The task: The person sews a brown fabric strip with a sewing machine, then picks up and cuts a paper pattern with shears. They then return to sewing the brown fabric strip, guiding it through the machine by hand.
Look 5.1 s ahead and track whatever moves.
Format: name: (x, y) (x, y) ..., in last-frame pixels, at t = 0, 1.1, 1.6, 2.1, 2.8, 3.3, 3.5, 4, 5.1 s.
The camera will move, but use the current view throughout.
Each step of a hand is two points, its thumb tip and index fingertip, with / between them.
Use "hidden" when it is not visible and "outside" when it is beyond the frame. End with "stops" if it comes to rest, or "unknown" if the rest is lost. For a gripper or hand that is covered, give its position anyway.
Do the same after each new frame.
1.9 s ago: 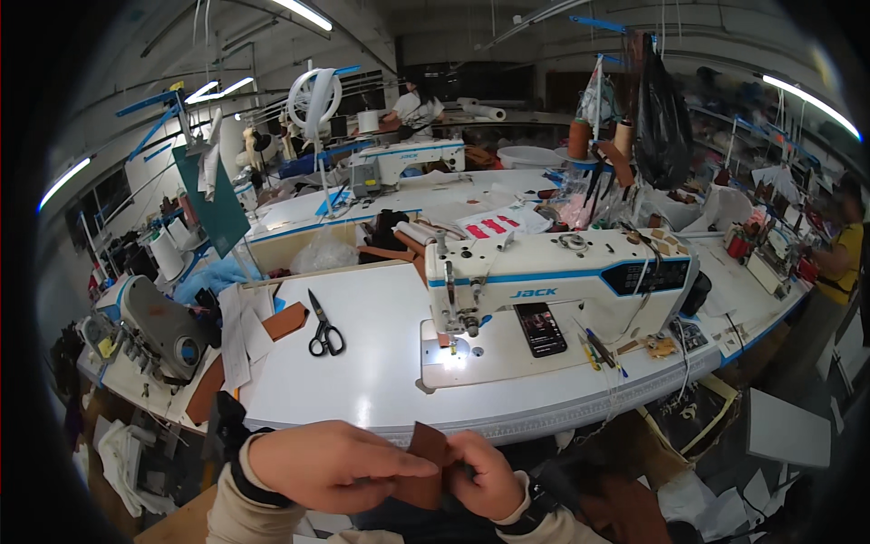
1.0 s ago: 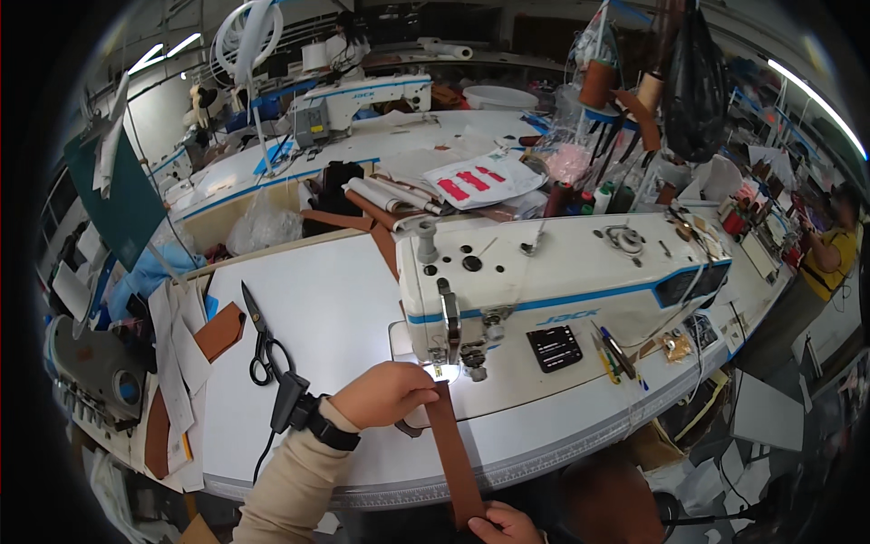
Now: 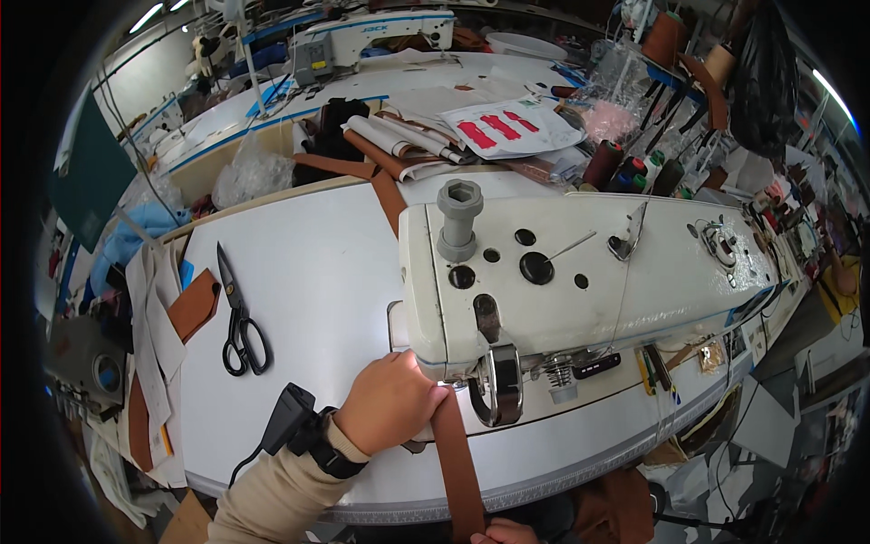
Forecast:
left hand: (440, 397)/(425, 402) (429, 407)/(436, 389) (427, 425)/(440, 402) (422, 428)/(438, 408) (420, 426)/(437, 407) (419, 418)/(440, 398) (418, 417)/(438, 398) (421, 412)/(439, 392) (434, 424)/(439, 409)
right hand: (473, 535)/outside (464, 445)/(460, 409) (462, 433)/(465, 406) (461, 434)/(457, 406) (463, 430)/(460, 403) (474, 415)/(475, 388) (482, 396)/(486, 370) (494, 506)/(493, 483) (460, 540)/(472, 518)

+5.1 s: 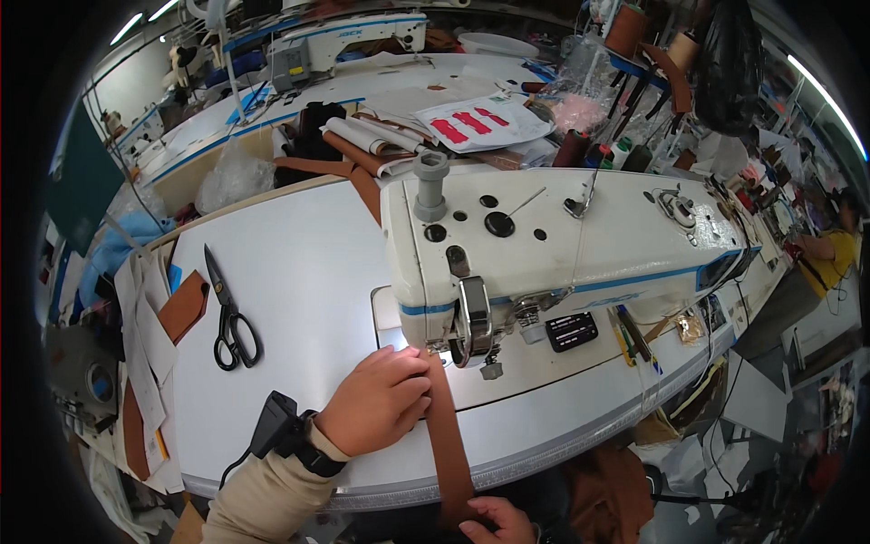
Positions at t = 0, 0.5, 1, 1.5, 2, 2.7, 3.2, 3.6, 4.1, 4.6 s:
left hand: (421, 405)/(426, 389) (421, 407)/(423, 390) (423, 407)/(425, 387) (426, 419)/(421, 398) stops
right hand: (458, 524)/(467, 501) (452, 520)/(464, 486) (449, 513)/(452, 466) (451, 534)/(431, 531) (457, 532)/(455, 527) (454, 530)/(455, 528) (454, 529)/(452, 528) (453, 531)/(455, 528) stops

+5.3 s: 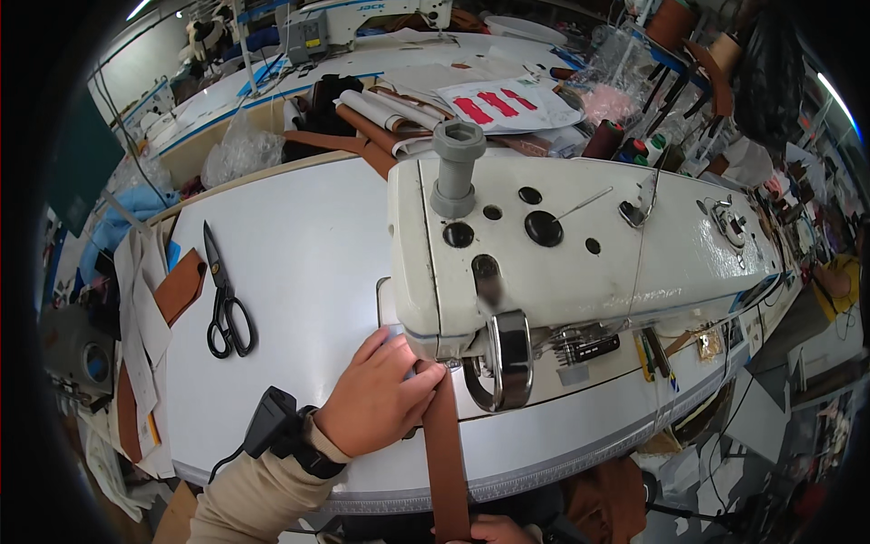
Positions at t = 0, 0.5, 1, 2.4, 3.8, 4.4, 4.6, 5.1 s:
left hand: (430, 400)/(436, 379) (434, 442)/(437, 406) (435, 440)/(445, 410) (429, 403)/(429, 383) (434, 450)/(448, 429) (428, 416)/(443, 394) (427, 409)/(439, 389) (420, 412)/(419, 396)

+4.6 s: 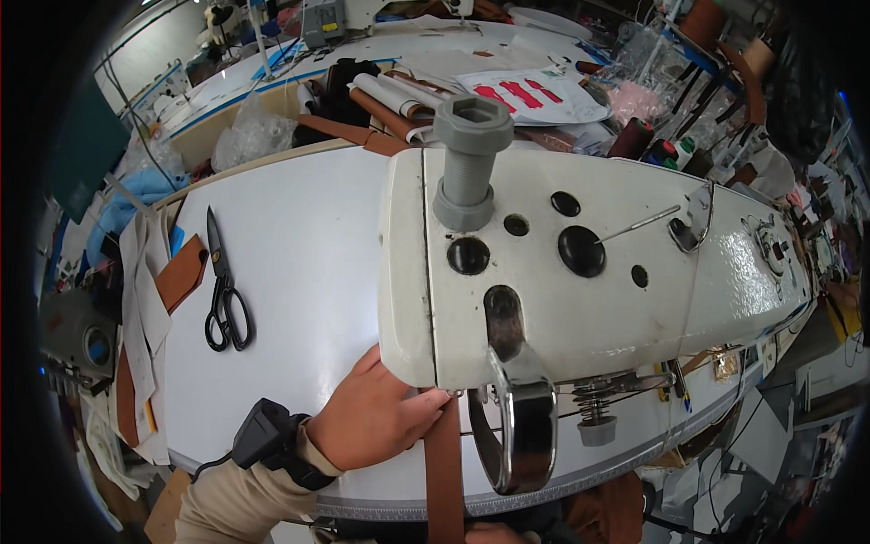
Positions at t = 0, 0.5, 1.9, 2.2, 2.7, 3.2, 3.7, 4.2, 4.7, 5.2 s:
long brown fabric strip: (443, 449) (441, 461) (446, 458) (449, 456) (446, 452) (444, 440) (449, 457) (450, 460) (450, 453) (443, 379)
left hand: (428, 417)/(442, 397) (422, 419)/(421, 402) (435, 456)/(451, 430) (437, 458)/(451, 432) (435, 434)/(450, 405) (430, 409)/(433, 395) (434, 450)/(447, 416) (438, 461)/(452, 430) (435, 458)/(452, 432) (441, 462)/(455, 437)

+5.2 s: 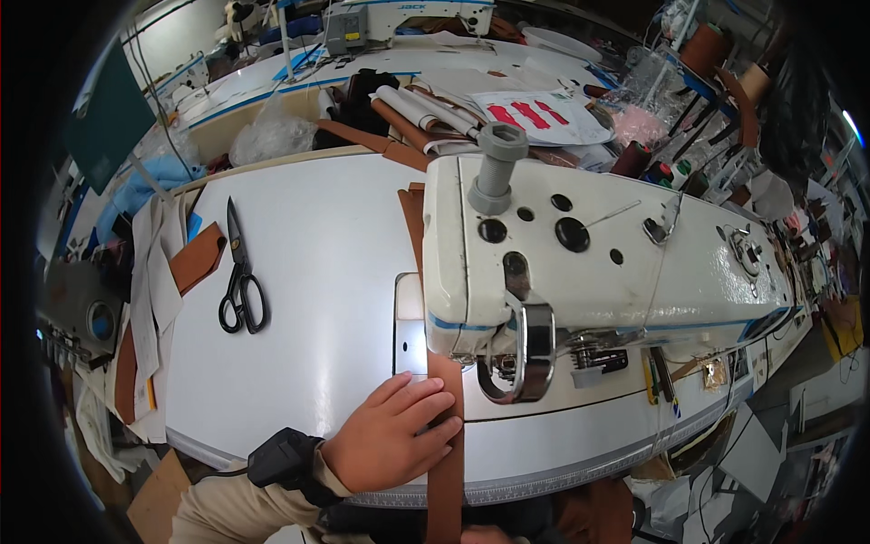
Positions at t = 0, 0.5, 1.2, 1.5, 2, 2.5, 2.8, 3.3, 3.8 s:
long brown fabric strip: (446, 374) (447, 426) (452, 387) (445, 380) (446, 378) (445, 372) (451, 379) (448, 408) (447, 401)
left hand: (440, 452)/(455, 427) (438, 422)/(453, 395) (437, 431)/(444, 402) (436, 449)/(446, 426) (434, 450)/(450, 430) (435, 447)/(450, 428) (437, 430)/(449, 410) (437, 405)/(448, 385) (435, 399)/(446, 374)

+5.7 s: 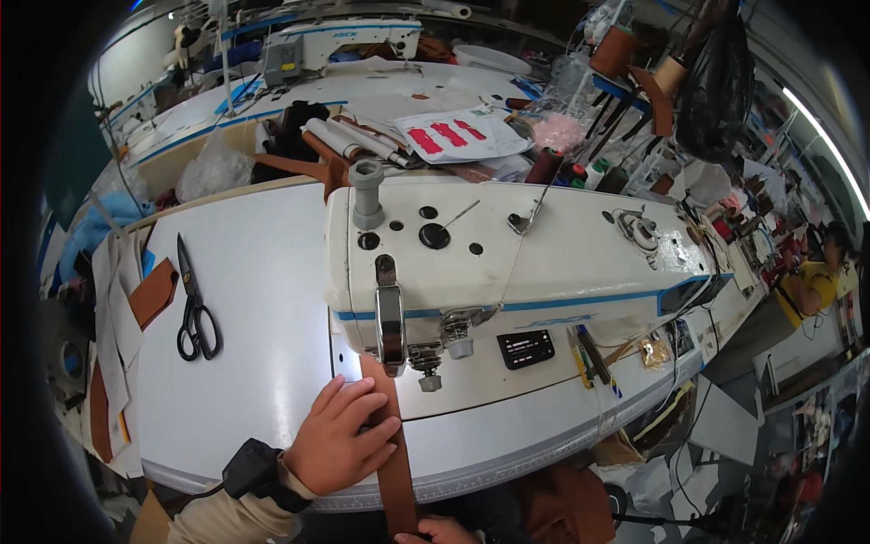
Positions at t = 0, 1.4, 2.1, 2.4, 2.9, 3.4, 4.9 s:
long brown fabric strip: (381, 381) (388, 387) (388, 407) (389, 429) (389, 421) (388, 398) (392, 415)
left hand: (385, 450)/(395, 425) (382, 433)/(382, 409) (378, 412)/(378, 388) (380, 415)/(373, 400) (378, 409)/(369, 396) (380, 421)/(385, 380) outside/(443, 543)
right hand: (396, 535)/(407, 537) (401, 482)/(406, 448) (401, 466)/(402, 428) (402, 456)/(404, 417) (397, 431)/(400, 409) (396, 493)/(413, 473) (405, 513)/(399, 508)

